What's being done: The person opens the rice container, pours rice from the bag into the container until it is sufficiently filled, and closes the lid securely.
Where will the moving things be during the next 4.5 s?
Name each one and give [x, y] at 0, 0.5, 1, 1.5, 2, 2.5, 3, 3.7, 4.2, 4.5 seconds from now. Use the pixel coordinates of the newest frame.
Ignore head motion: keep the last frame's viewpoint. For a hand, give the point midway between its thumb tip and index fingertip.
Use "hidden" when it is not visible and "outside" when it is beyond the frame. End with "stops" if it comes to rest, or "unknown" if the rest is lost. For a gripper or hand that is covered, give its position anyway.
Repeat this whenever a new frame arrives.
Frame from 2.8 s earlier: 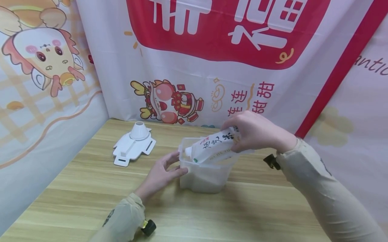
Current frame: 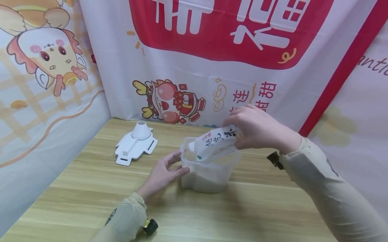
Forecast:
right hand: [223, 138] [224, 137] [222, 138] [224, 135] [224, 137] [225, 140] [227, 137] [231, 137] [231, 143] [232, 146]

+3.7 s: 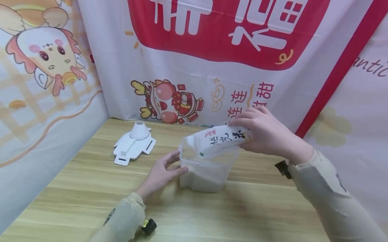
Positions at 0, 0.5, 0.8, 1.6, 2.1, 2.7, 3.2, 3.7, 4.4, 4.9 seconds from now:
white printed rice bag: [220, 141] [219, 144] [221, 145] [226, 142] [229, 141] [232, 140] [236, 139] [249, 133] [268, 140] [275, 147]
right hand: [229, 138] [230, 143] [231, 146] [235, 146] [236, 148] [238, 149] [242, 146] [255, 142] [272, 149] [274, 155]

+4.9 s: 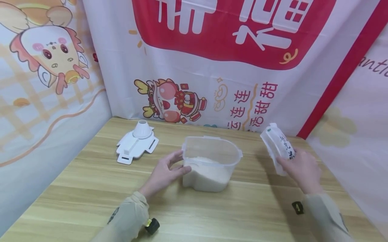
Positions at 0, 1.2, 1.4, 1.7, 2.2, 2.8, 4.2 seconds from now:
white printed rice bag: [279, 148] [282, 156] [283, 156] [283, 157] [284, 157] [298, 159] [298, 159]
right hand: [279, 156] [286, 165] [286, 165] [285, 166] [284, 164] [271, 153] [228, 164]

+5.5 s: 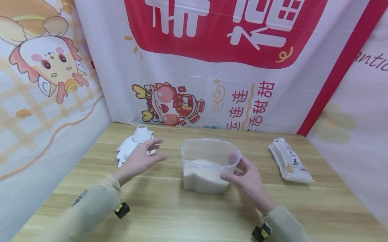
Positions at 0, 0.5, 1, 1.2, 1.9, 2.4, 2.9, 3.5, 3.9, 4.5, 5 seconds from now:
white container lid with cone spout: [134, 145] [134, 145] [138, 147] [139, 146] [140, 146] [142, 143] [150, 135] [176, 125] [200, 132] [212, 138] [213, 143]
left hand: [163, 146] [132, 138] [132, 141] [131, 143] [131, 142] [132, 139] [140, 130] [162, 117] [184, 120] [197, 124] [200, 130]

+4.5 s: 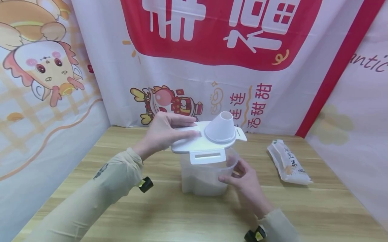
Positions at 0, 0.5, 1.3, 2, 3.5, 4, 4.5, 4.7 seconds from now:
white container lid with cone spout: [206, 138] [208, 144] [210, 147] [211, 151] stops
left hand: [194, 126] [197, 132] [200, 135] [202, 140] [201, 144] [201, 144] [192, 132] [175, 125]
right hand: [221, 166] [221, 165] [221, 165] [221, 166] [223, 167] [236, 156] [225, 149] [224, 150]

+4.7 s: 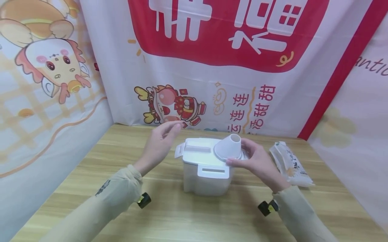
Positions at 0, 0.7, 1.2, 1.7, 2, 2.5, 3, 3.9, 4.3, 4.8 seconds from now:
left hand: [179, 124] [177, 148] [177, 148] [176, 148] [176, 150] stops

